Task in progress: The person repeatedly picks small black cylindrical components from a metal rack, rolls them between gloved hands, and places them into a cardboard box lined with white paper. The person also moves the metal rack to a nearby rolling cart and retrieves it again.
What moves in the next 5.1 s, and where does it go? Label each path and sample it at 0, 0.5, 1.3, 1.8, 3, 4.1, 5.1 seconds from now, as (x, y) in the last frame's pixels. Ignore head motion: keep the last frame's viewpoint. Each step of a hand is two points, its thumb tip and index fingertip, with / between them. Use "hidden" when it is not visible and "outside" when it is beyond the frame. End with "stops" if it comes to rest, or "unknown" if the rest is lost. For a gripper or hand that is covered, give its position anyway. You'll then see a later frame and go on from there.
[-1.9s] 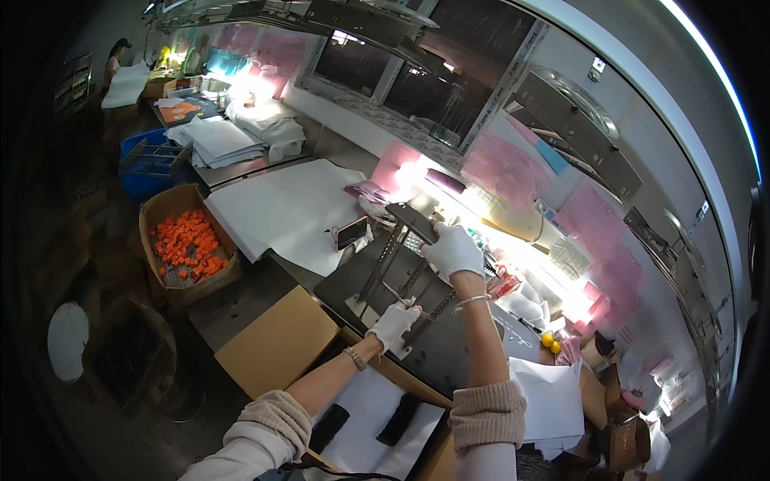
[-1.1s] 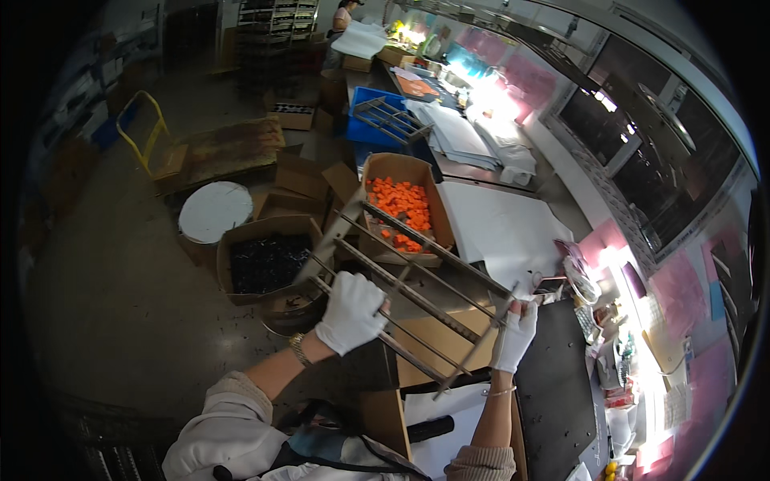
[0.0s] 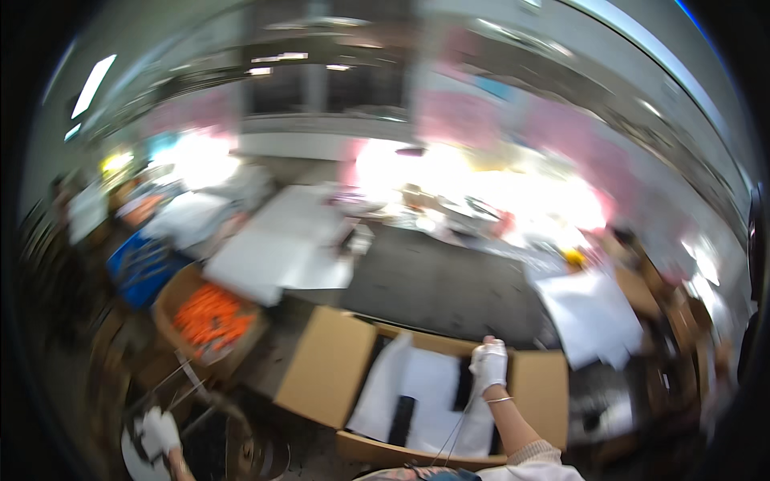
empty metal rack: (174, 406) (343, 290) hidden hidden hidden hidden hidden
slotted metal rack for black discs: hidden hidden hidden hidden (549, 434) (459, 287) (451, 290)
left hand: (162, 413)/(159, 414) (321, 317)/(309, 317) outside unknown
right hand: (476, 342)/(475, 350) (601, 374)/(597, 381) unknown

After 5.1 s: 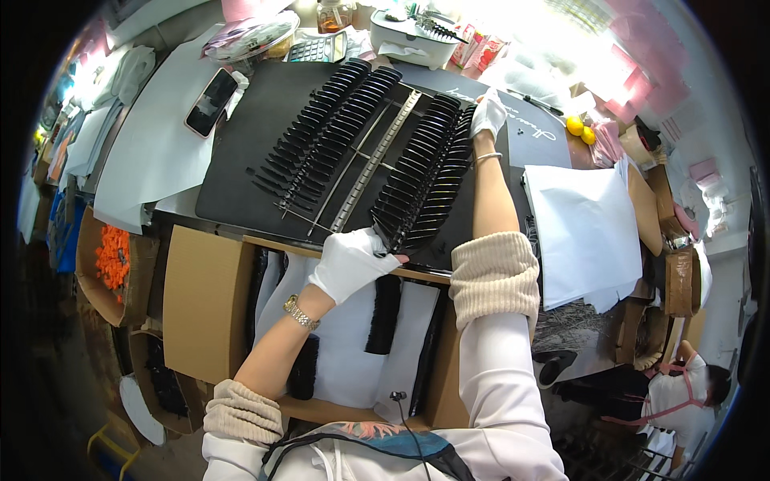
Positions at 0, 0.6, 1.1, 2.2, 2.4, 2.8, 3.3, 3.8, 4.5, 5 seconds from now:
first stack of black discs: (448, 180) (431, 192) (396, 213) (324, 308) (312, 311) stops
second stack of black discs: (344, 135) (344, 135) (344, 135) (344, 135) (344, 135) (344, 135) (353, 135) (364, 130) (339, 148) (314, 189)
left hand: (403, 259)/(389, 246) (399, 253)/(370, 247) (410, 254)/(373, 240) (301, 285)/(304, 275) (299, 291)/(306, 284) (298, 269)/(298, 261) (312, 187)/(310, 201) (310, 193)/(317, 192) (314, 184)/(314, 191) (308, 187)/(314, 191)
right hand: (488, 91)/(475, 98) (458, 103)/(462, 114) (405, 204)/(415, 197) (328, 308)/(336, 281) (334, 294)/(332, 280) (323, 268)/(324, 244) (409, 48)/(424, 51) (412, 54)/(418, 65) (350, 103)/(364, 111) (301, 188)/(305, 185)

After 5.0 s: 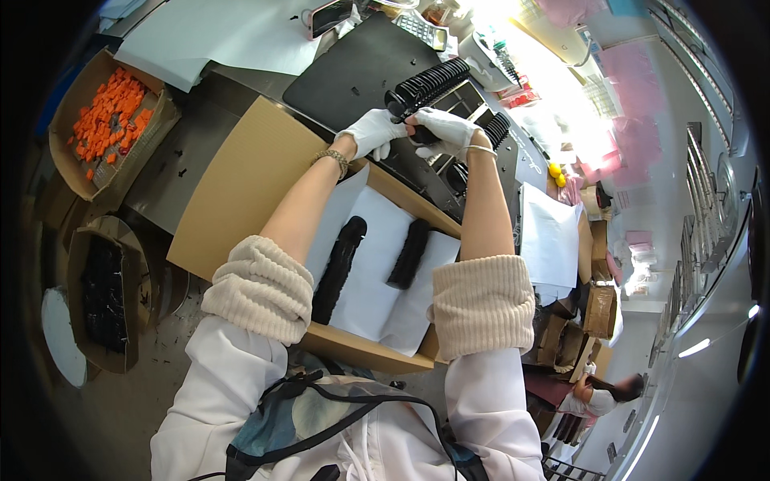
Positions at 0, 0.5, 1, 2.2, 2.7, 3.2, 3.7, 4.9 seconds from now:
second stack of black discs: (422, 132) (385, 117) (402, 270) (400, 280) stops
third stack of black discs: (493, 132) (493, 132) (493, 132) (493, 132) (490, 164) (489, 153) (468, 171) (461, 185)
left hand: (413, 129)/(405, 134) (377, 108)/(374, 107) (375, 194)/(374, 192) (388, 188)/(392, 176) (500, 139)/(499, 125) (526, 116)/(507, 121) (507, 139)/(486, 128) (457, 191)/(458, 185)
right hand: (408, 126)/(405, 126) (389, 132)/(403, 127) (412, 255)/(398, 248) (444, 216)/(454, 208) (430, 182)/(454, 183) (425, 184)/(456, 183) (433, 183)/(460, 178) (472, 174)/(482, 180)

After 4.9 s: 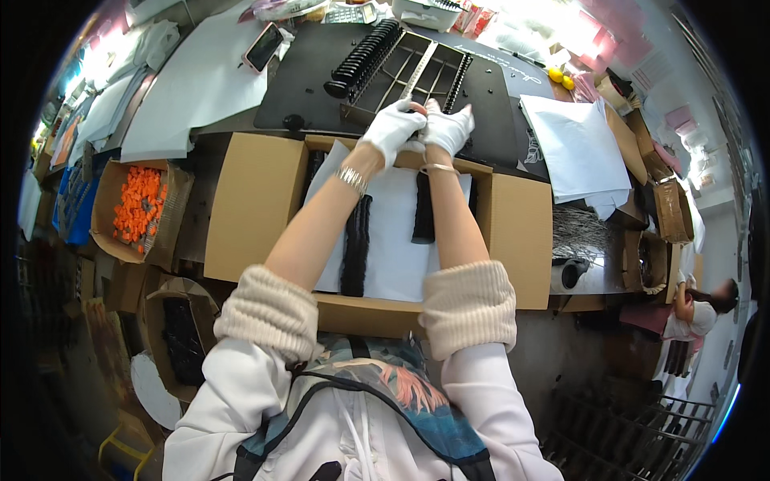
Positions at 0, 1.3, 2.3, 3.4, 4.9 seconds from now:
slotted metal rack for black discs: (414, 77) (420, 78) (427, 89) stops
fourth stack of black discs: (363, 57) (363, 57) (370, 92) (365, 117) (191, 320)
left hand: (423, 125)/(425, 120) (335, 91)/(330, 79) (407, 32)/(394, 30) (386, 106)/(381, 113) (202, 315)/(195, 303)
right hand: (444, 106)/(462, 108) (409, 98)/(424, 100) (420, 106)/(431, 112) (369, 126)/(386, 123) (203, 312)/(192, 304)

